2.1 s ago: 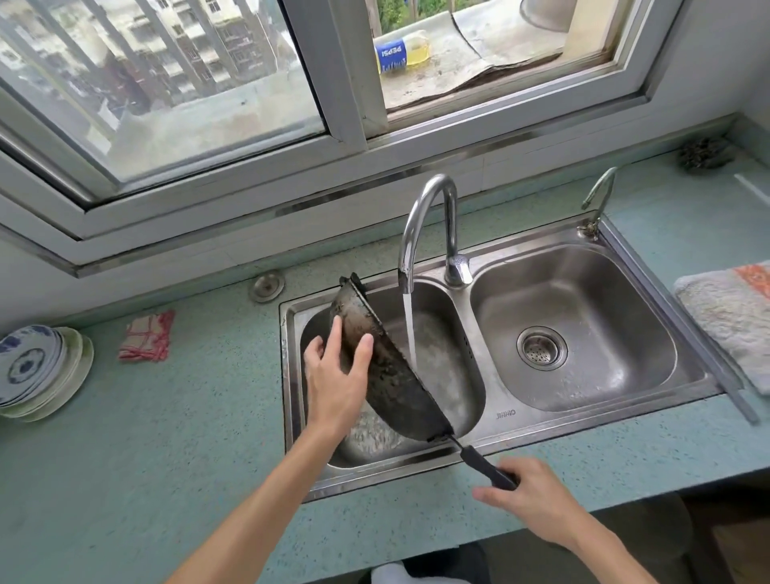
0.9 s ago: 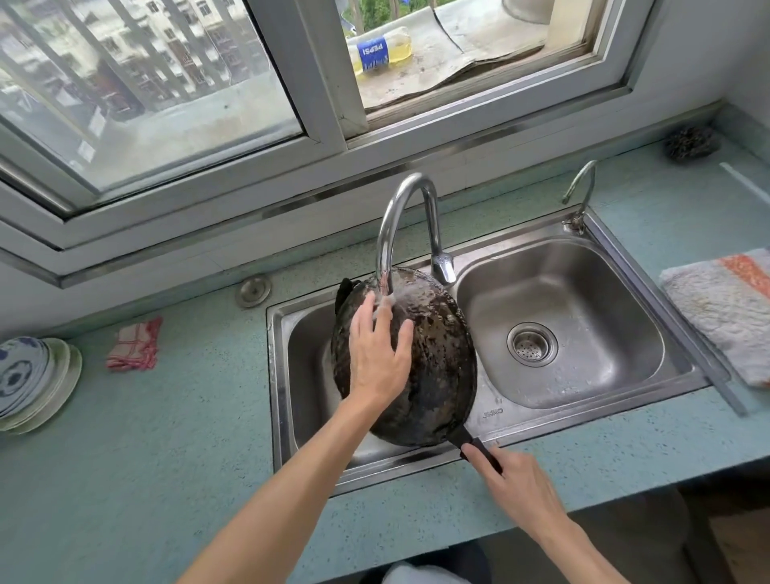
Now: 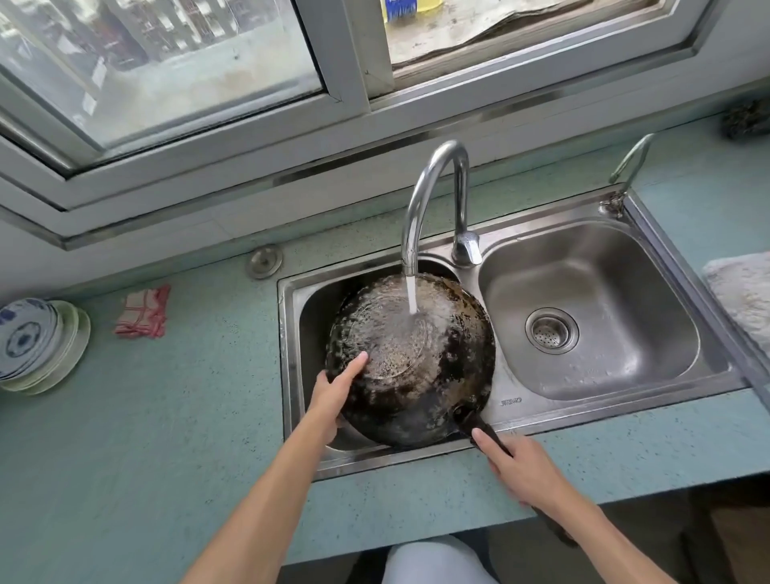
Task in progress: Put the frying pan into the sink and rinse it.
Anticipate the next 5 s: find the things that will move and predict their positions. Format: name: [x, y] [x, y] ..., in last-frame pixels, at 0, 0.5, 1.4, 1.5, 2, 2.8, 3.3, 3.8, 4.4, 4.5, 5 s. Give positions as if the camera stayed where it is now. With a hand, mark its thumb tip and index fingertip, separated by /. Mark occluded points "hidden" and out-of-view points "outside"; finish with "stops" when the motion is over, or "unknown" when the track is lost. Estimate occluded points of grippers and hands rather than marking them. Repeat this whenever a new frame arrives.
black frying pan: [410, 360] [405, 355] [470, 347] [472, 347] [442, 354] [397, 357] [380, 345] [392, 313] [425, 336] [429, 340] [424, 329]
left hand: [369, 350]/[330, 369] [329, 331]/[316, 355] [381, 328]/[393, 324] [380, 331]/[396, 327] [353, 341]/[365, 356] [305, 350]/[331, 382] [287, 346]/[304, 342] [322, 276]/[322, 275] [378, 281]/[377, 279] [389, 277]/[387, 279] [364, 295]/[357, 286]
right hand: [474, 432]/[506, 469] [473, 426]/[494, 473] [528, 444]/[541, 501] [530, 446]/[543, 503] [505, 450]/[527, 501] [467, 429]/[506, 468] [451, 413]/[475, 460] [474, 363]/[489, 416] [502, 384]/[509, 436] [506, 390]/[511, 443] [507, 394]/[508, 450]

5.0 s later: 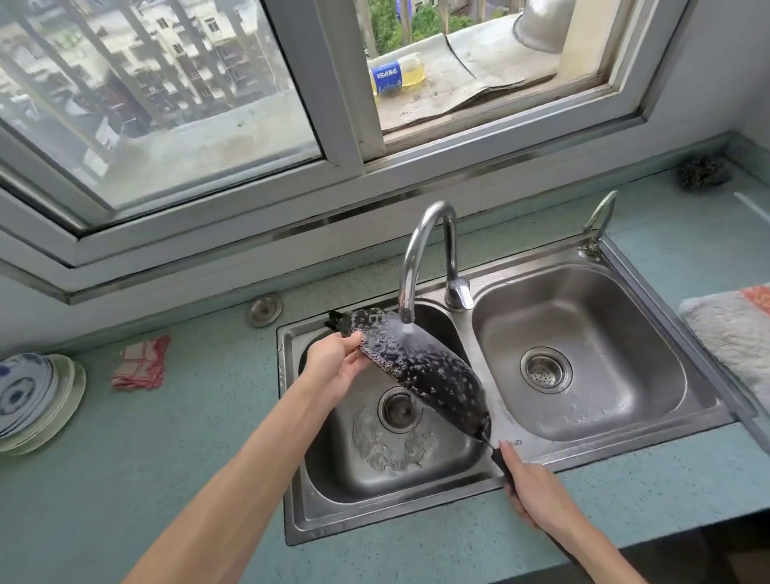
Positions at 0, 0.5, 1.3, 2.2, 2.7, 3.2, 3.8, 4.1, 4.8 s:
black frying pan: [421, 373] [390, 387] [461, 411] [385, 416] [345, 392] [289, 365] [291, 363] [300, 353] [293, 359]
left hand: [361, 342]/[354, 334] [307, 371]/[321, 373] [375, 383]/[392, 386] [301, 364]/[317, 370] [299, 364]/[314, 358] [345, 435]/[368, 446] [342, 398]/[349, 404] [347, 405]/[353, 412] [339, 405]/[341, 411]
right hand: [506, 436]/[511, 495] [486, 452]/[512, 502] [542, 517]/[573, 583] [491, 515]/[497, 570] [412, 513]/[444, 554] [350, 518]/[383, 519] [397, 459]/[414, 498] [463, 358]/[462, 325] [408, 388]/[431, 402]

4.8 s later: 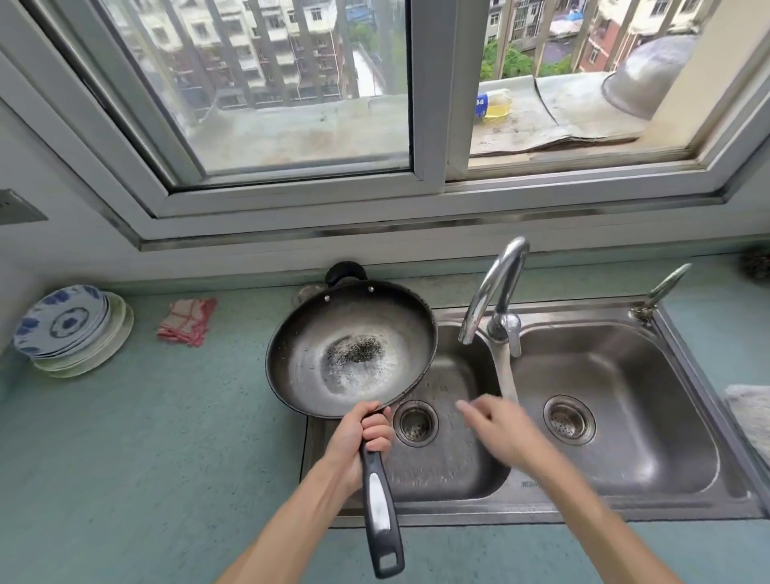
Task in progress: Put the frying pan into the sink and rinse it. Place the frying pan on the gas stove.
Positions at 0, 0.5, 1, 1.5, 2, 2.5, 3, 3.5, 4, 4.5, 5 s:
black frying pan: [351, 349] [332, 345] [338, 389] [268, 515] outside hidden hidden hidden hidden hidden hidden
left hand: [384, 404]/[387, 409] [377, 407]/[367, 415] [385, 482]/[392, 484] outside outside unknown
right hand: [455, 404]/[469, 423] [339, 516]/[355, 524] outside outside outside unknown

